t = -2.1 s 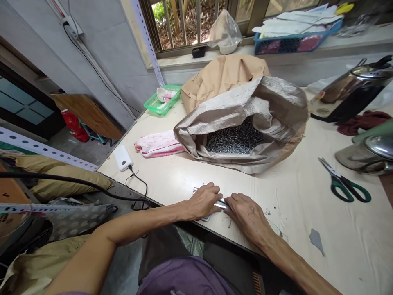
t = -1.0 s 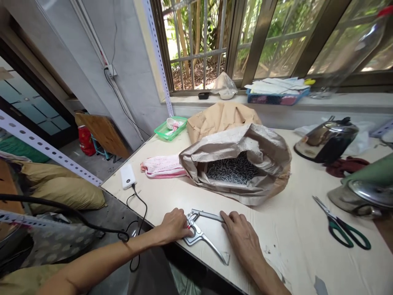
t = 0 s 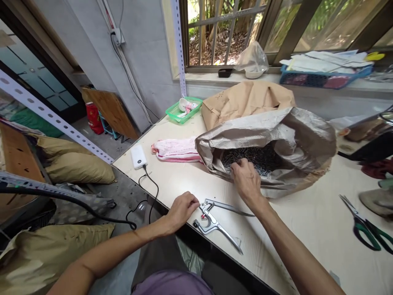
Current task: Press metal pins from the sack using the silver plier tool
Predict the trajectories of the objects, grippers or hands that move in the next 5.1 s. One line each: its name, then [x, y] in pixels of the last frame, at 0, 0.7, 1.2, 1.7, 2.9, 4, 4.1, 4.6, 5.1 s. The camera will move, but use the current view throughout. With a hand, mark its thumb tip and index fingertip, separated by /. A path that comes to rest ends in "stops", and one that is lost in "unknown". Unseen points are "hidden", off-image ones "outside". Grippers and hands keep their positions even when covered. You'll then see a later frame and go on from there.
silver plier tool: [216, 220] [214, 218] [243, 224] [232, 216] [226, 226] [226, 229] [226, 228] [234, 233] [239, 232]
left hand: [198, 204]/[198, 208] [194, 210]/[196, 215] [206, 220]/[205, 219] [218, 222]/[220, 219] [213, 226]/[212, 230] [210, 231]/[206, 235] [210, 231]/[205, 235] [227, 260]/[236, 219] [239, 242]/[230, 225]
right hand: [232, 168]/[230, 170] [223, 233]/[214, 232] [252, 239]/[250, 237] [227, 230]/[221, 225] [243, 242]/[232, 230] [236, 240]/[244, 212] [237, 239]/[243, 214] [239, 238]/[244, 223] [240, 232]/[242, 229]

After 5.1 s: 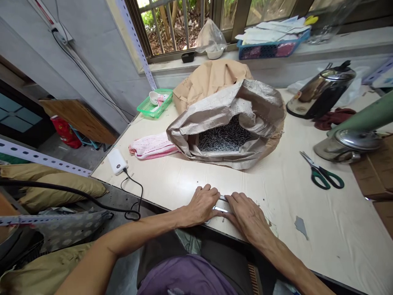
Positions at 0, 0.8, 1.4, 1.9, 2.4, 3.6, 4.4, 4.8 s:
silver plier tool: [222, 205] [205, 206] [200, 196] [202, 192] stops
left hand: [225, 214]/[216, 201] [198, 190]/[196, 186] [190, 202]/[190, 203] [169, 186]/[171, 187] [132, 167]/[133, 163] [168, 229]/[175, 224] [207, 153]/[209, 154] [202, 157]/[204, 159]
right hand: [224, 204]/[226, 202] [219, 213]/[219, 199] [215, 206]/[216, 209] unknown

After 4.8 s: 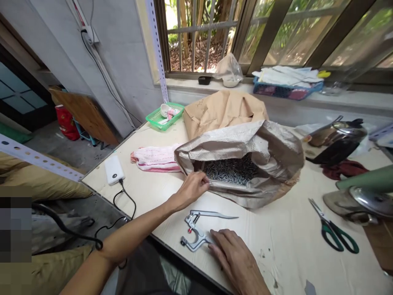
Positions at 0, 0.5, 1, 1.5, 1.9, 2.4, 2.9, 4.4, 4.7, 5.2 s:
small metal pin: hidden [182, 226] [187, 229] [186, 228] [187, 233] [187, 232] [185, 237] hidden [183, 240] [182, 240]
left hand: [205, 186]/[206, 187] [185, 229]/[182, 227] [188, 232]/[185, 234] [184, 231]/[182, 233] [183, 232]/[182, 235] [185, 234]/[183, 237] [187, 241]/[180, 243] [192, 231]/[188, 227] [181, 241]/[176, 245] [181, 243]/[174, 246]
right hand: [214, 240]/[209, 232] [215, 246]/[208, 238] [215, 242]/[208, 235] [214, 242]/[210, 241] [215, 246]/[208, 236] [213, 240]/[209, 239] [211, 240]/[207, 241] [208, 245]/[206, 215] stops

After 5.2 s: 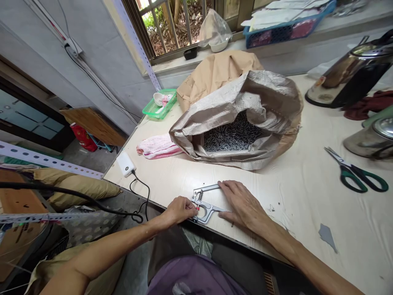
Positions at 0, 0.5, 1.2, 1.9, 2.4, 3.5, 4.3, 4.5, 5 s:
silver plier tool: [209, 202] [209, 203] [219, 203] [209, 204] [207, 203] stops
small metal pin: hidden hidden hidden hidden hidden hidden [205, 153] [196, 172] [196, 203]
left hand: [196, 212]/[191, 216] [195, 211]/[191, 216] [219, 210]/[219, 195] [206, 196]/[205, 183] [195, 209]/[193, 212] [213, 149]/[217, 151] [205, 153]/[206, 155] [198, 168]/[196, 172] [195, 201]/[195, 204]
right hand: [221, 209]/[216, 184] [221, 209]/[219, 182] [225, 204]/[223, 199] [221, 212]/[220, 188] [220, 209]/[216, 207] [225, 211]/[221, 210] stops

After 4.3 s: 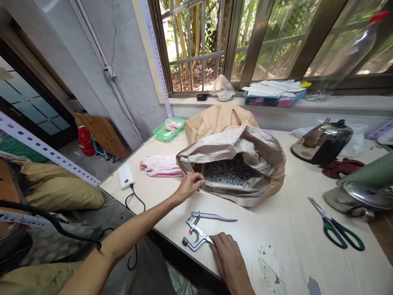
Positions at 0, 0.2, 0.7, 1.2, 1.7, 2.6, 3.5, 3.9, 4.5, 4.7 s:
small metal pin: [203, 181] [192, 198] [187, 231] [188, 236] [187, 236] [185, 236] [184, 239] [184, 239] hidden hidden
left hand: [203, 181]/[204, 184] [195, 194]/[193, 198] [186, 229]/[186, 233] [186, 235]/[187, 240] [192, 258]/[196, 257] [184, 233]/[182, 240] [180, 238]/[179, 244] [179, 238]/[178, 243] [194, 247]/[194, 226] [205, 246]/[209, 218]
right hand: [214, 241]/[210, 242] [212, 241]/[210, 241] [211, 243]/[208, 244] [212, 239]/[207, 238] [219, 213]/[213, 217] [215, 242]/[207, 238] [209, 242]/[206, 230] [208, 240]/[208, 208] [211, 237]/[209, 218] [212, 236]/[210, 225]

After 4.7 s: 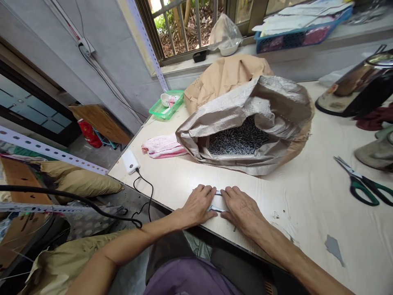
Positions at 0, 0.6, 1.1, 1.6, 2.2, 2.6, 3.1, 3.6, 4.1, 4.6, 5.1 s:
silver plier tool: [217, 202] [218, 203] [206, 202] [205, 201] [209, 202] [209, 202] [209, 202] [206, 200] stops
small metal pin: hidden hidden hidden hidden hidden hidden [214, 156] [195, 201] [196, 203] [195, 203] [194, 208]
left hand: [217, 216]/[219, 191] [219, 208]/[218, 198] [192, 201]/[188, 205] [191, 202]/[187, 207] [207, 179]/[209, 181] [221, 151]/[225, 154] [213, 156]/[215, 156] [196, 201]/[194, 202] [194, 203]/[194, 205] [191, 205]/[191, 207] [190, 210]/[190, 212]
right hand: [224, 206]/[221, 197] [221, 203]/[224, 204] [219, 209]/[216, 201] [219, 207]/[217, 208] [223, 208]/[219, 207] [224, 209]/[219, 209] [223, 207]/[219, 207] [221, 208]/[217, 207] [223, 213]/[214, 206] [221, 212]/[213, 207] [220, 210]/[216, 211]

